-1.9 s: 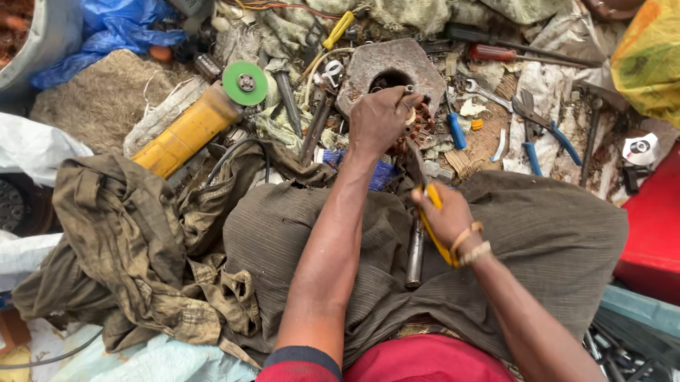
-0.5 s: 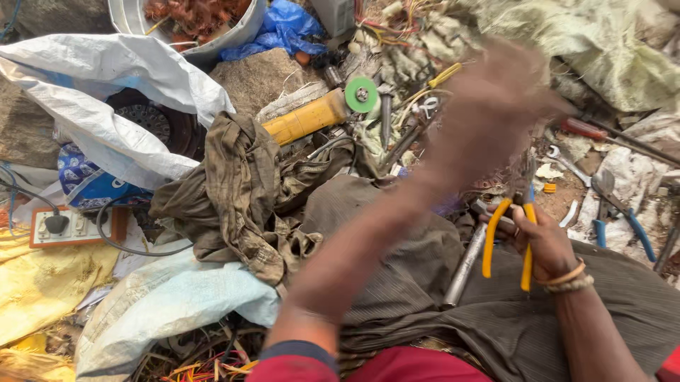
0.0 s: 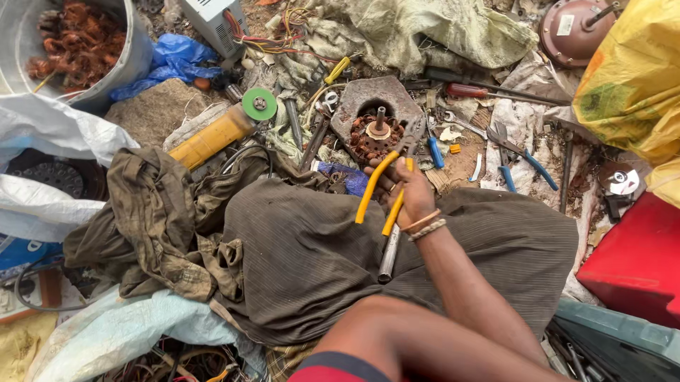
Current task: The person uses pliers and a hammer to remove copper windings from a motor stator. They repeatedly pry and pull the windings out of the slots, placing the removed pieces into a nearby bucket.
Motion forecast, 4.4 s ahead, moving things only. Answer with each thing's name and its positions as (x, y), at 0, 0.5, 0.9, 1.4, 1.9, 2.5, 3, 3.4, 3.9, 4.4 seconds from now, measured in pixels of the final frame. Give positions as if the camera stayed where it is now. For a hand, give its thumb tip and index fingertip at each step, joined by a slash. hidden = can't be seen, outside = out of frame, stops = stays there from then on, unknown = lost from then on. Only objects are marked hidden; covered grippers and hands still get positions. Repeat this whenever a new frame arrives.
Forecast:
yellow-handled pliers: (397, 168) (455, 156) (451, 158) (444, 169) (437, 178) (436, 189) (411, 191) (411, 221) (429, 209) (424, 198)
motor stator with copper windings: (377, 136) (386, 145) (386, 147) (377, 150) (381, 152) (374, 156) (381, 149) (377, 141) (380, 145) (378, 150)
left hand: outside (390, 128)/(382, 120) (382, 120)/(384, 127) (378, 120)/(383, 129) (384, 125)/(374, 137) (384, 117)/(375, 136) (392, 122)/(376, 136) (388, 135)/(377, 122) (391, 126)/(376, 115) (392, 120)/(382, 133)
right hand: (400, 163)/(391, 162) (452, 164)/(449, 142) (471, 168)/(446, 146) (455, 185)/(437, 158) (443, 191)/(432, 174) (428, 191)/(426, 199) (405, 195)/(414, 182) (397, 217)/(399, 222) (419, 204)/(416, 204) (419, 202)/(423, 185)

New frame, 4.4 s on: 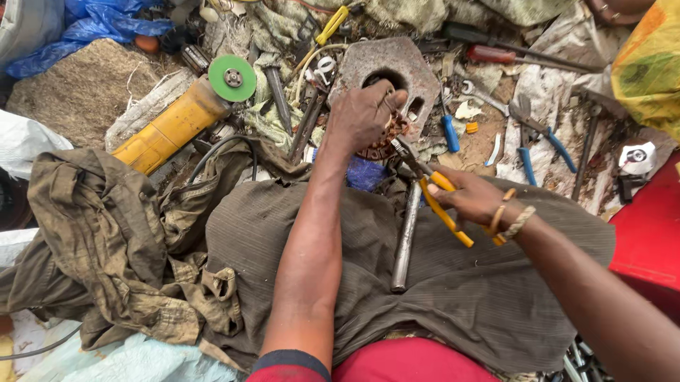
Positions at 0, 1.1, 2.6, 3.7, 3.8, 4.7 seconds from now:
yellow-handled pliers: (433, 186) (425, 195) (457, 166) (439, 175) stops
motor stator with copper windings: (382, 129) (386, 122) (384, 124) (381, 116) (382, 118) (388, 117)
left hand: (403, 95)/(387, 108) (409, 100)/(384, 114) (391, 112)/(380, 95) (386, 89)/(392, 79) (388, 92)/(393, 84) (393, 86)/(396, 78)
right hand: (430, 193)/(432, 169) (416, 189)/(412, 191) (442, 179)/(439, 150) (436, 168)/(421, 172) (435, 165)/(421, 173) (441, 193)/(441, 172)

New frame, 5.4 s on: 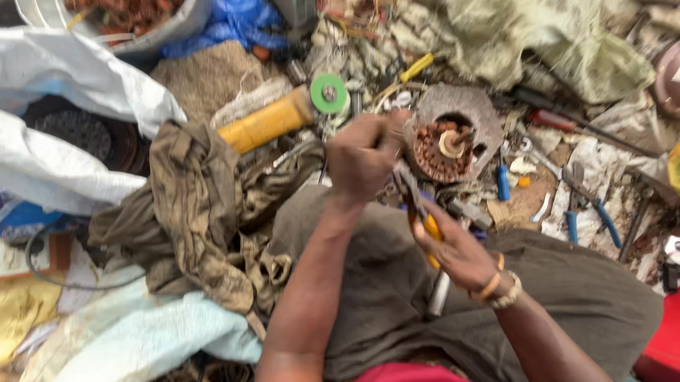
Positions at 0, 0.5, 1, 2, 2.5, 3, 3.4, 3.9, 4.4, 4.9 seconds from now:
yellow-handled pliers: (423, 218) (454, 247) (499, 233) (481, 229) (478, 225) (480, 226) (475, 229) (467, 236) (468, 231) (457, 236)
left hand: (397, 111)/(381, 141) outside (419, 124)/(409, 131) (272, 67)/(271, 75) (250, 49)/(248, 53) outside (481, 144)/(475, 118) (457, 115)/(458, 120) (465, 127)/(458, 135) (472, 136)/(459, 138)
right hand: (414, 229)/(411, 200) (458, 237)/(441, 223) (494, 226)/(488, 217) (474, 225)/(469, 218) (472, 223)/(467, 213) (472, 220)/(468, 215) (473, 220)/(464, 214) (465, 235)/(461, 212) (466, 232)/(463, 210) (460, 215)/(432, 208)

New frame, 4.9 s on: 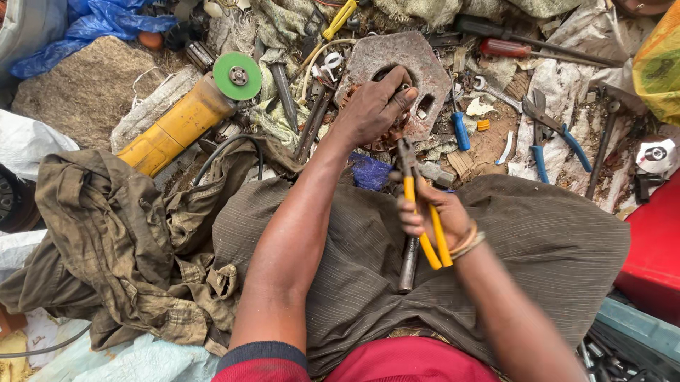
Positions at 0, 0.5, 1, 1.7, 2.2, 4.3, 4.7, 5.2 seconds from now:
yellow-handled pliers: (419, 202) (405, 178) (407, 218) (428, 198) (434, 200) (413, 219) (431, 205) (432, 184)
left hand: (415, 89)/(404, 93) (416, 91)/(407, 96) (419, 132)/(408, 127) (407, 96)/(396, 98) (412, 99)/(398, 107) outside (394, 87)/(403, 72) (403, 89)/(401, 90)
right hand: (417, 179)/(389, 176) (399, 188)/(406, 169) (388, 211)/(386, 203) (426, 197)/(425, 173) (428, 201)/(427, 176) (412, 213)/(394, 203) (426, 203)/(417, 203) (429, 185)/(432, 166)

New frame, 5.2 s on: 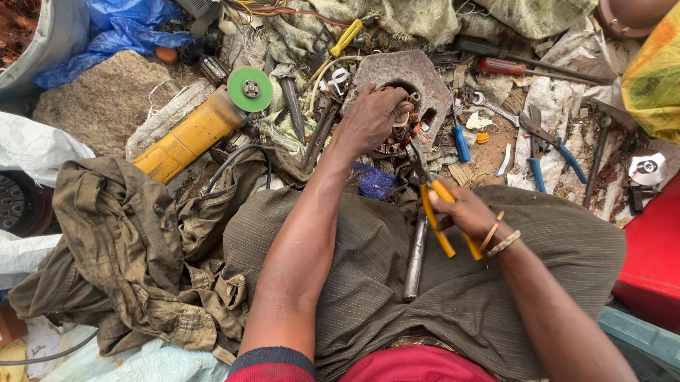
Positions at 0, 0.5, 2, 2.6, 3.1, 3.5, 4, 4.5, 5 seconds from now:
yellow-handled pliers: (433, 194) (431, 193) (422, 236) (424, 206) (435, 217) (424, 215) (444, 196) (431, 202) (429, 184)
left hand: (406, 103)/(404, 104) (408, 103)/(404, 106) (430, 154)/(422, 145) (402, 97)/(391, 118) (309, 60)/(325, 90) unknown
right hand: (431, 196)/(433, 178) (430, 183)/(414, 185) (418, 222)/(406, 225) (432, 205)/(409, 192) (440, 213)/(417, 202) (432, 213)/(410, 203) (454, 191)/(431, 184) (435, 199)/(418, 192) (431, 194)/(434, 182)

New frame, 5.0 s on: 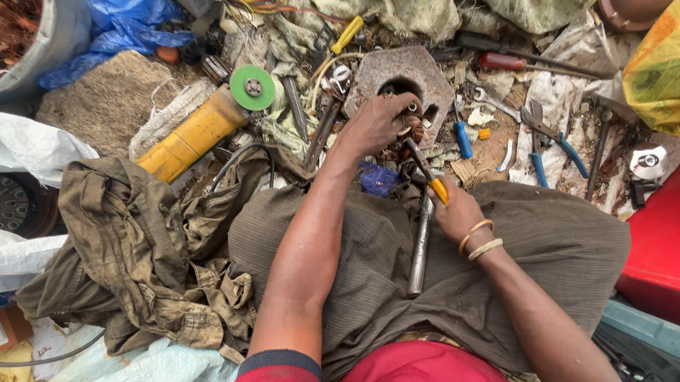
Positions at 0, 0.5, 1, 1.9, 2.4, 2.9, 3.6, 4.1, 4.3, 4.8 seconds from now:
yellow-handled pliers: (431, 180) (457, 168) (436, 207) (435, 182) (474, 178) (485, 143) (458, 173) (448, 187) (441, 175) (445, 193)
left hand: (420, 118)/(418, 107) (414, 108)/(411, 107) (420, 113)/(410, 93) (365, 71)/(358, 111) (267, 56)/(279, 60) (207, 4)/outside (420, 113)/(409, 111) (411, 113)/(406, 105) (422, 117)/(415, 117) (426, 116)/(408, 120)
right hand: (433, 191)/(436, 179) (465, 169)/(465, 162) (430, 226)/(434, 208) (439, 198)/(431, 181) (474, 183)/(464, 163) (479, 160)/(481, 131) (464, 180)/(454, 167) (444, 184)/(431, 189) (440, 189)/(445, 184) (438, 208)/(442, 205)

